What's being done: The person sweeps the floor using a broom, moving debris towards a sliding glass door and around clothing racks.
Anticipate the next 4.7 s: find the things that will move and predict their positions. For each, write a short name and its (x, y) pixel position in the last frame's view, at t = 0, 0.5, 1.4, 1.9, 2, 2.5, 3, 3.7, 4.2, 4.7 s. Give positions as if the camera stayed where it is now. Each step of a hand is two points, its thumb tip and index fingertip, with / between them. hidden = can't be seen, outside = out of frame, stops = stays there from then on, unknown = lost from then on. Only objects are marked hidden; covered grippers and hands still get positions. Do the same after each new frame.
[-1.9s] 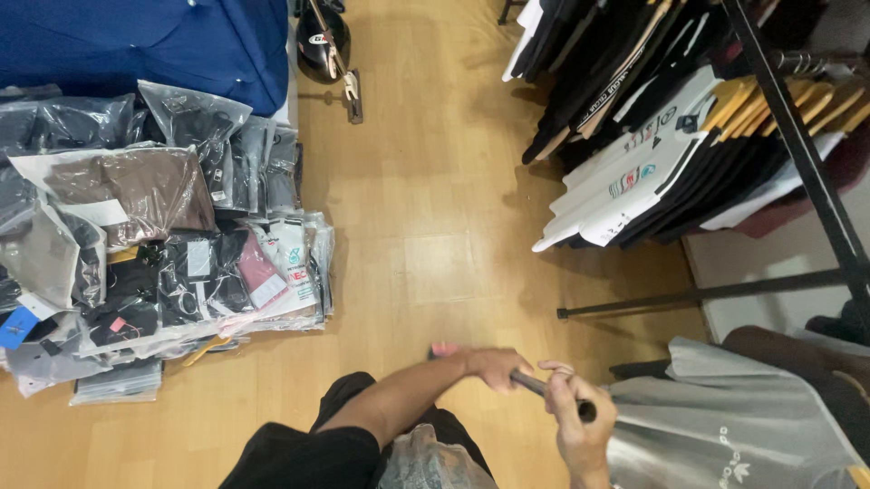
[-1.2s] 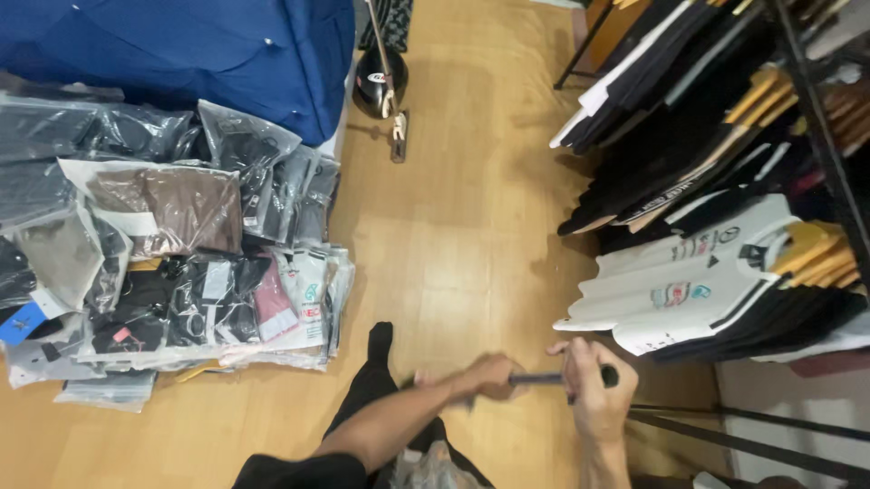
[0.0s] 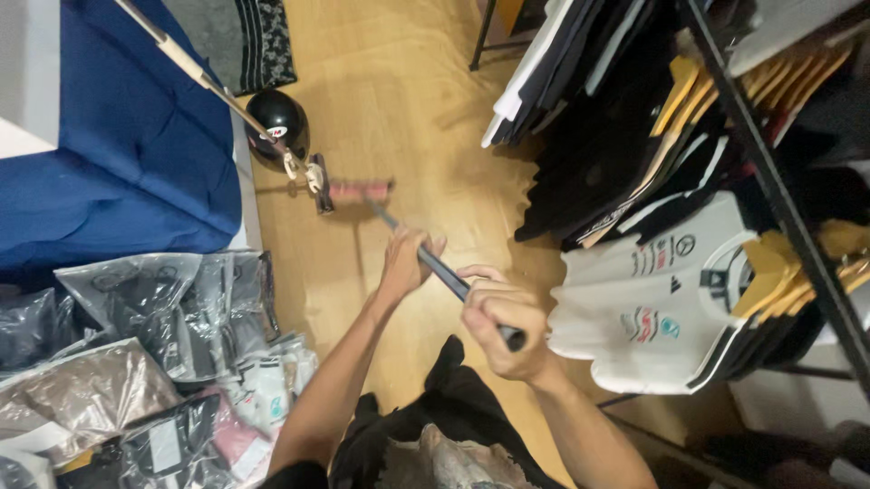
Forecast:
broom with pink head and long metal handle: (430, 259) (464, 317) (565, 482) outside outside outside outside outside outside outside
left hand: (441, 242)/(425, 254) (465, 319)/(463, 322) outside outside outside outside outside outside outside outside
right hand: (472, 308)/(493, 332) (497, 292)/(502, 326) outside/(598, 485) outside outside outside unknown

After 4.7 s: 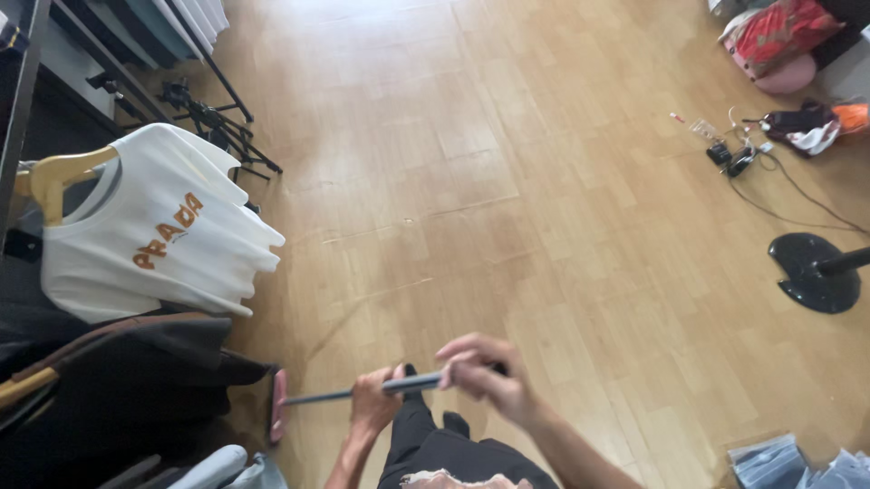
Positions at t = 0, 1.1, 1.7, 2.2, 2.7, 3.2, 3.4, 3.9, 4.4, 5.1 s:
broom with pink head and long metal handle: (390, 387) (515, 339) (404, 369) (531, 316) (432, 343) (524, 306) (478, 334) (510, 286) (480, 247) (525, 190)
left hand: (402, 364)/(395, 378) (535, 327)/(519, 331) (418, 354)/(409, 363) (538, 329)/(536, 317) (446, 333)/(437, 343) (533, 329)/(532, 321) (486, 341)/(487, 338) (516, 291)/(506, 298) (486, 264)/(485, 257) (538, 215)/(532, 206)
right hand: (461, 366)/(442, 353) (524, 400)/(508, 376) (467, 360)/(453, 345) (484, 341)/(477, 322) (500, 344)/(487, 328) (477, 334)/(473, 323) (505, 340)/(498, 338) (578, 303)/(562, 299) (506, 246)/(495, 238) (491, 198)/(482, 180)

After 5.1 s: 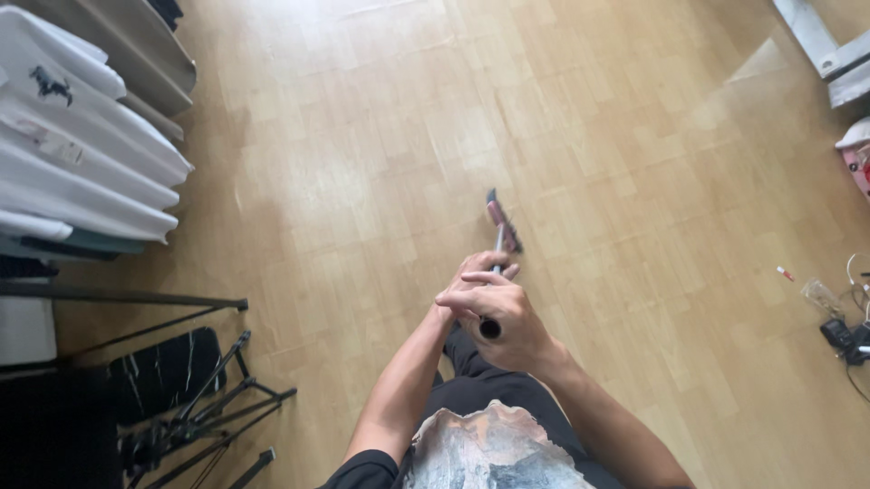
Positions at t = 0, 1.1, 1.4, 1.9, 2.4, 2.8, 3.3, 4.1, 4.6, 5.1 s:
broom with pink head and long metal handle: (496, 268) (434, 271) (357, 251) (407, 139) (317, 182) (392, 84) (326, 135) (401, 112) (355, 140) (245, 44)
left hand: (513, 274)/(505, 260) (440, 278)/(441, 279) (372, 253)/(365, 264) (436, 162)/(432, 167) (333, 194)/(330, 201) (419, 110)/(416, 106) (346, 157)/(345, 164) (414, 139)/(411, 138) (380, 177)/(367, 192) (292, 68)/(278, 84)
right hand: (458, 312)/(444, 299) (442, 257)/(429, 250) (409, 218)/(394, 211) (365, 148)/(348, 131) (366, 130)/(354, 123) (321, 85)/(341, 100) (378, 90)/(378, 124) (434, 86)/(436, 119) (337, 36)/(347, 67) outside/(223, 25)

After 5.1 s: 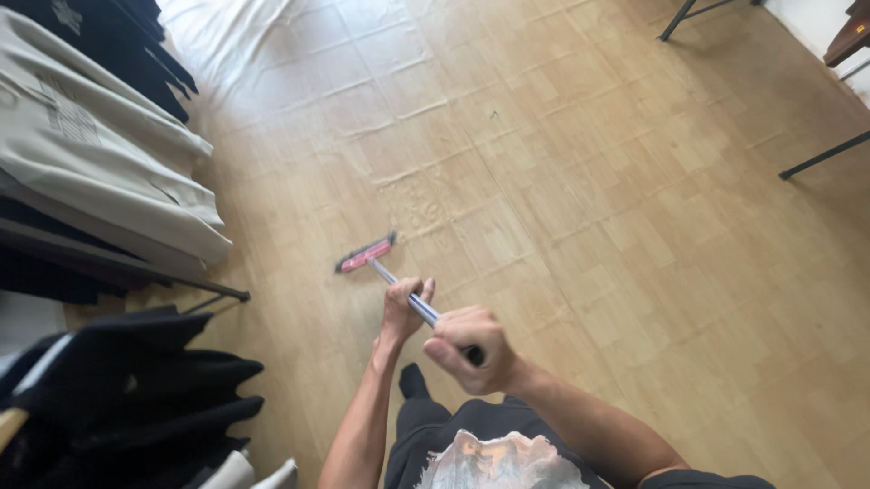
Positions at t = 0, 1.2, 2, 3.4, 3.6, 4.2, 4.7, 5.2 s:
broom with pink head and long metal handle: (417, 303) (487, 188) (318, 73) (380, 17) outside outside outside outside
left hand: (432, 281)/(417, 298) (513, 221)/(514, 215) (350, 112)/(337, 123) (397, 68)/(394, 68) (390, 30)/(377, 36) (396, 13)/(399, 10) outside outside
right hand: (430, 343)/(454, 358) (452, 113)/(466, 137) outside/(340, 14) outside outside outside outside outside

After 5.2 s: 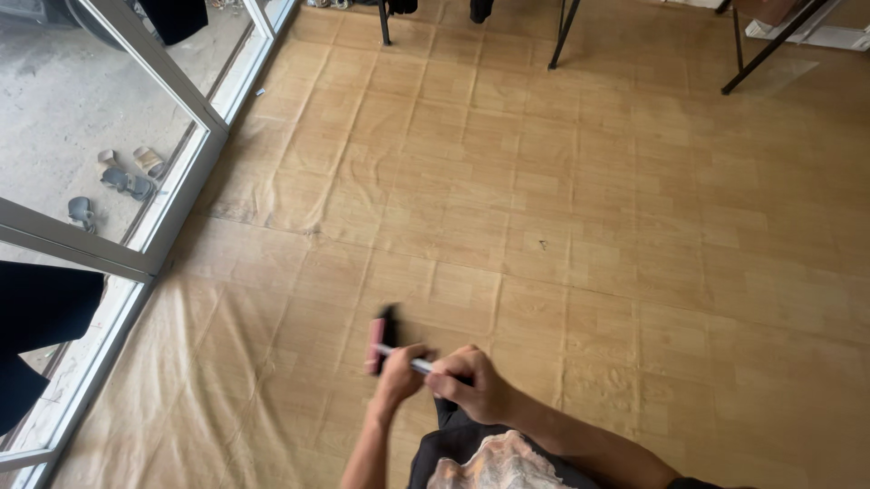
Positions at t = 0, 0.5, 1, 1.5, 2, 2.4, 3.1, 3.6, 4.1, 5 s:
broom with pink head and long metal handle: (420, 364) (376, 268) (331, 241) (330, 191) (430, 119) (422, 113) (541, 26) (571, 82) (649, 68) (751, 50)
left hand: (435, 360)/(430, 358) (414, 268)/(413, 279) (354, 259)/(357, 259) (355, 214)/(347, 218) (461, 149)/(453, 155) (415, 147)/(410, 152) (548, 76)/(545, 72) (566, 141)/(567, 141) (633, 112)/(623, 114) (721, 98)/(717, 100)
right hand: (431, 378)/(450, 398) (407, 248)/(421, 285) (336, 207)/(347, 237) (387, 141)/(382, 157) (382, 86)/(389, 102) (476, 49)/(468, 62) outside (611, 12)/(592, 31) (742, 21)/(721, 38) outside/(860, 15)

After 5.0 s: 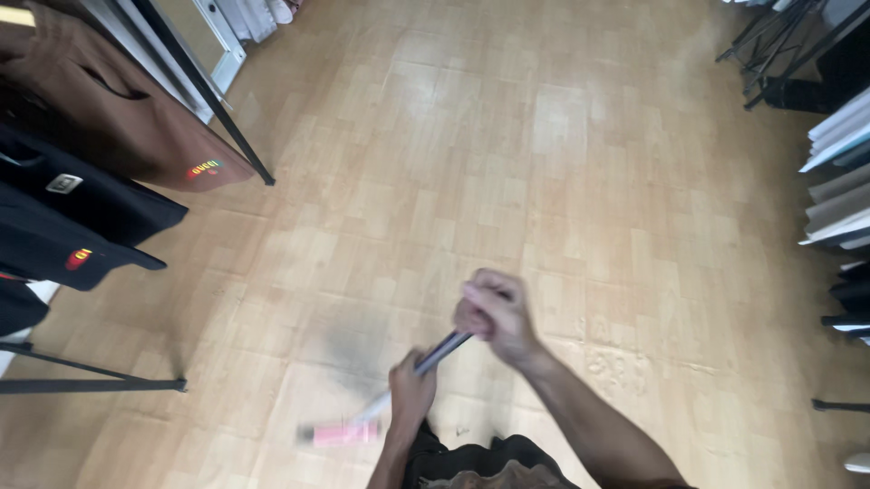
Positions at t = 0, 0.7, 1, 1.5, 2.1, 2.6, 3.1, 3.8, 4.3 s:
broom with pink head and long metal handle: (421, 365) (366, 226) (374, 248) (399, 173) (388, 193) (432, 59) (478, 93) (577, 39) outside
left hand: (432, 357)/(429, 356) (389, 221)/(382, 235) (393, 260)/(389, 274) (415, 181)/(407, 195) (394, 220)/(390, 229) (453, 86)/(446, 95) (486, 131)/(483, 135) (578, 83)/(572, 89) (538, 14)/(535, 18)
right hand: (468, 289)/(475, 307) (355, 233)/(377, 258) (374, 148)/(387, 173) (395, 157)/(413, 184) (388, 111)/(396, 132) (432, 9)/(446, 40) (490, 4)/(495, 27) outside outside

